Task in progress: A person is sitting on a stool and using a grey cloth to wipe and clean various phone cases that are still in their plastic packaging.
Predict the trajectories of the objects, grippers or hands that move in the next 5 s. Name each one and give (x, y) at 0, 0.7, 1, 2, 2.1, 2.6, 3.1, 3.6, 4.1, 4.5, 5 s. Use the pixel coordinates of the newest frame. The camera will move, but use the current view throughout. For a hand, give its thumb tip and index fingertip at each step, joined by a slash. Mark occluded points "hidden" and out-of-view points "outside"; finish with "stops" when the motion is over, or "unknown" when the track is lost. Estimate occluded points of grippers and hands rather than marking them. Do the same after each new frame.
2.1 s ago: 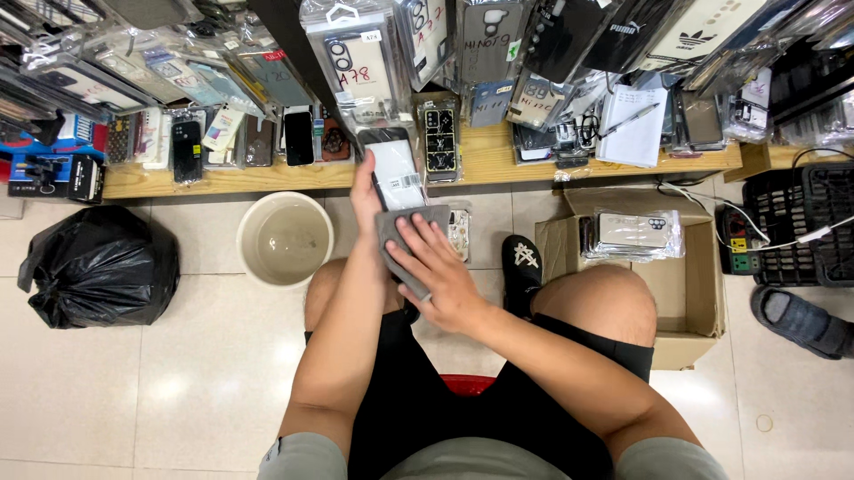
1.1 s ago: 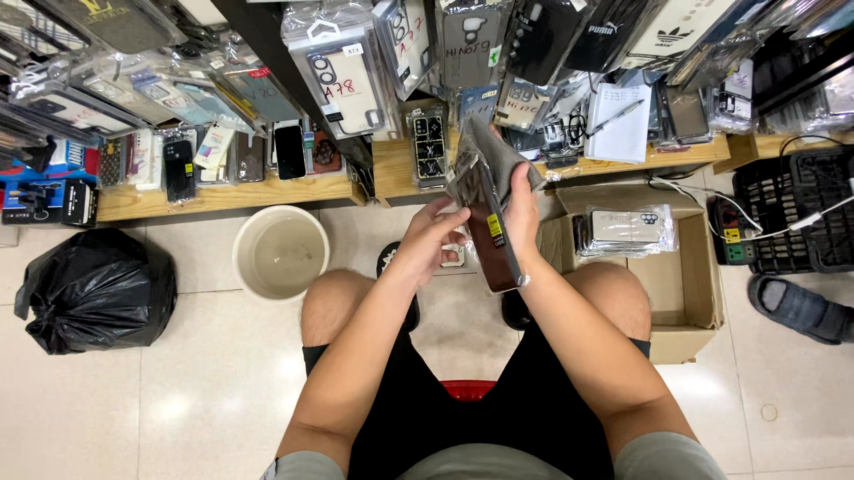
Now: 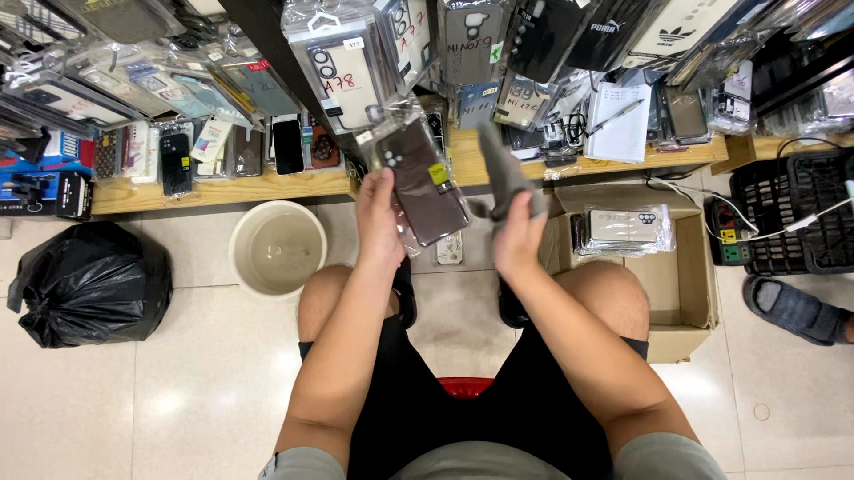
grey cleaning cloth: (504, 173) (491, 174) (499, 170) (482, 180) (488, 177) (491, 183) (462, 216) (482, 177) (447, 196) (484, 159) (529, 152)
maroon phone case in plastic packaging: (420, 180) (457, 204) (448, 190) (391, 156) (415, 166) (422, 171) (409, 168) (431, 171) (431, 161) (463, 207) (444, 180)
left hand: (386, 170)/(390, 177) (429, 185)/(429, 185) (436, 193)/(429, 179) (384, 167)/(364, 172) (413, 178)/(391, 170) (433, 190)/(418, 179) (419, 185)/(403, 175) (428, 177)/(407, 168) (409, 180)/(438, 174) (466, 234)/(462, 176) (437, 210)/(429, 166)
right hand: (504, 160)/(490, 148) (503, 177)/(485, 144) (523, 147)/(522, 157) (504, 162)/(501, 181) (507, 162)/(504, 178) (491, 162)/(479, 187) (464, 180)/(455, 212) (470, 187)/(473, 172) (418, 256)/(406, 198) (474, 194)/(462, 143) (525, 161)/(534, 137)

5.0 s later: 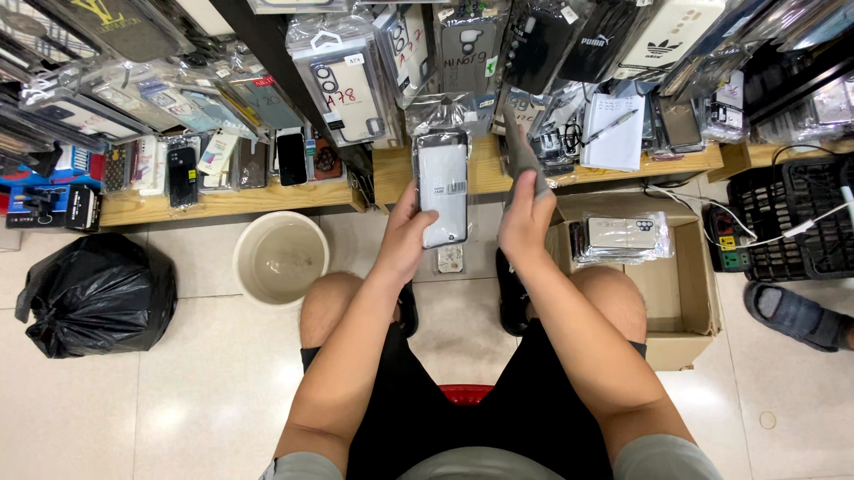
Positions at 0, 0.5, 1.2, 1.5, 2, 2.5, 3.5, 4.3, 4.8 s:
grey cleaning cloth: (523, 157) (477, 180) (452, 191) (481, 184) (449, 200) (475, 195) (433, 227) (492, 184) (438, 199)
maroon phone case in plastic packaging: (442, 187) (456, 210) (425, 220) (431, 213) (428, 224) (420, 219) (413, 196) (435, 222) (418, 222)
left hand: (435, 215)/(427, 173) (453, 246)/(455, 190) (444, 219)/(454, 214) (442, 214)/(450, 194) (446, 229)/(455, 223) (407, 190)/(400, 174) (389, 203)/(426, 174) (420, 213)/(424, 189) (391, 185)/(417, 182)
right hand: (518, 165)/(528, 144) (464, 199)/(463, 152) (440, 209)/(431, 186) (496, 178)/(483, 177) (448, 202)/(432, 184) (502, 172)/(495, 187) (414, 283)/(398, 230) (511, 186)/(487, 183) (406, 249)/(396, 209)

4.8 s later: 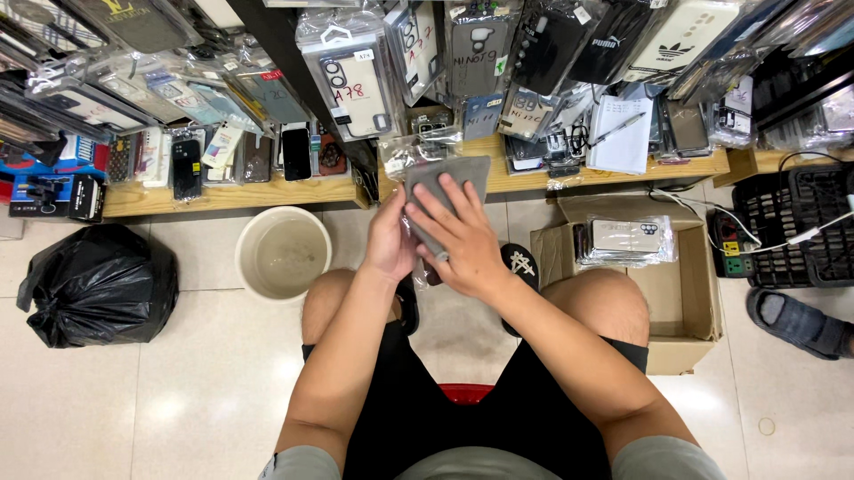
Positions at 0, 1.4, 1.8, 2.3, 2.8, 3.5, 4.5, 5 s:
grey cleaning cloth: (446, 197) (503, 196) (447, 228) (479, 171) (510, 173) (445, 186) (484, 179) (481, 205)
maroon phone case in plastic packaging: (424, 220) (438, 174) (407, 158) (438, 189) (432, 170) (429, 158) (456, 215) (446, 212)
left hand: (399, 182)/(425, 179) (444, 194)/(438, 181) (416, 181)/(407, 167) (462, 194)/(456, 193) (427, 182)/(422, 169) (402, 166)/(441, 161) (456, 186)/(463, 163) (448, 183)/(431, 152)
right hand: (412, 246)/(404, 206) (496, 172)/(498, 179) (464, 208)/(452, 211) (476, 191)/(470, 155) (534, 166)/(523, 164) (418, 233)/(412, 194) (491, 198)/(474, 165) (483, 186)/(463, 208)

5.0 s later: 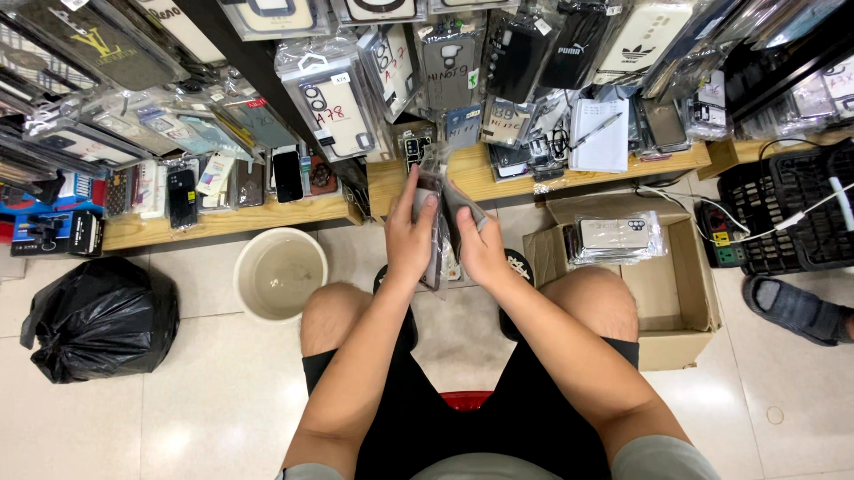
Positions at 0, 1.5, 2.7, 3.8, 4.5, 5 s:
grey cleaning cloth: (460, 211) (421, 264) (514, 169) (462, 226) (447, 188) (518, 178)
maroon phone case in plastic packaging: (430, 220) (355, 193) (429, 200) (409, 188) (432, 214) (444, 214)
left hand: (429, 192)/(411, 163) (335, 162)/(312, 161) (426, 208)/(423, 195) (365, 179)/(372, 175) (405, 205)/(435, 193) (431, 229)/(426, 189)
right hand: (461, 192)/(444, 215) (409, 239)/(408, 261) (518, 174)/(493, 196) (468, 183)/(461, 187) (420, 239)/(411, 205) (565, 152)/(542, 162)

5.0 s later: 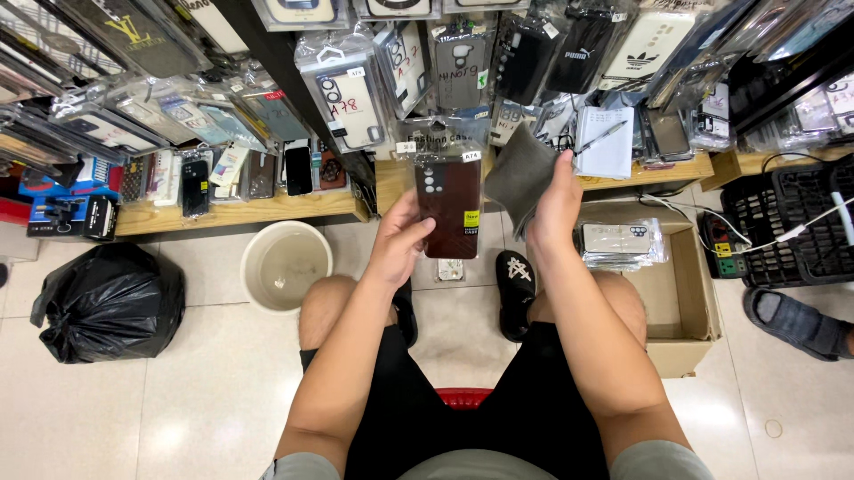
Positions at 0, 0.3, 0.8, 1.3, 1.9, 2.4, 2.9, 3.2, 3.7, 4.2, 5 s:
grey cleaning cloth: (520, 176) (512, 177) (508, 181) (508, 170) (515, 172) (531, 177) (518, 180) (524, 185) (515, 182) (526, 174) (532, 134)
maroon phone case in plastic packaging: (448, 204) (434, 217) (440, 197) (435, 189) (432, 180) (435, 213) (432, 164) (425, 156) stops
white floral phone case in plastic packaging: (450, 267) (450, 267) (450, 267) (450, 267) (450, 267) (450, 267) (450, 267) (450, 267) (448, 250) (464, 267) (455, 178)
left hand: (435, 220)/(431, 182) (421, 216)/(429, 192) (414, 201)/(417, 198) (416, 188)/(412, 183) (418, 194)/(412, 181) (424, 209)/(401, 207) (420, 170)/(415, 156) (416, 183)/(407, 180) (466, 272)/(436, 259) (475, 277)/(460, 268) (458, 224)/(442, 165)
right hand: (566, 151)/(545, 161) (560, 148)/(538, 158) (553, 153)/(533, 164) (552, 126)/(529, 138) (562, 131)/(544, 144) (581, 143)/(564, 158) (565, 152)/(541, 159) (573, 156)/(554, 160) (560, 150)/(549, 144) (581, 145)/(554, 153) (531, 148)/(524, 134)

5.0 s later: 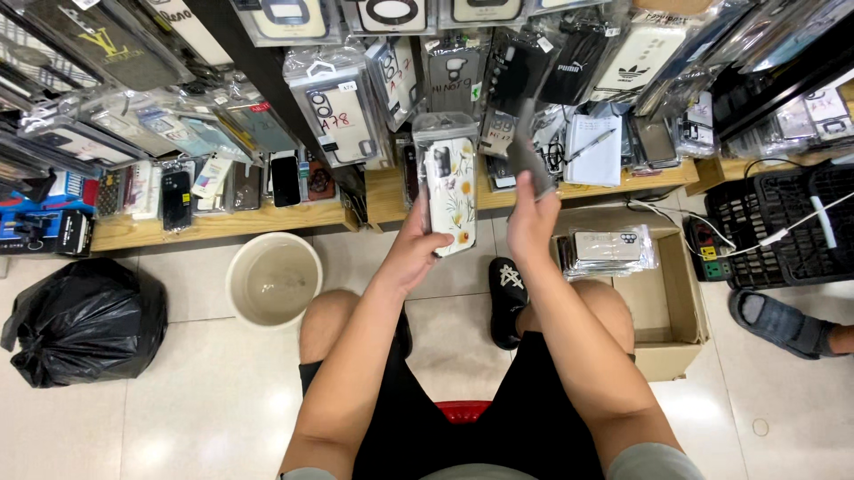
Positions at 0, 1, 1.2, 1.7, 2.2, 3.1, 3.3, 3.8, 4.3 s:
grey cleaning cloth: (528, 149) (426, 229) (410, 238) (456, 191) (455, 185) (470, 183) (446, 181) (437, 212) (419, 240)
white floral phone case in plastic packaging: (451, 193) (407, 181) (371, 177) (431, 202) (429, 224) (434, 215) (437, 233) (423, 198) (356, 186)
left hand: (454, 240)/(437, 180) (393, 205)/(388, 174) (364, 191)/(362, 165) (444, 225)/(438, 182) (435, 212)/(427, 183) (429, 204)/(421, 174) (418, 199)/(438, 181) (382, 178)/(421, 171) (310, 174)/(329, 153)
right hand: (528, 163)/(520, 149) (399, 276)/(383, 246) (399, 284)/(382, 261) (463, 232)/(439, 186) (456, 209)/(458, 168) (475, 212)/(457, 172) (425, 231)/(417, 186) (417, 263)/(403, 240) (426, 256)/(408, 247)

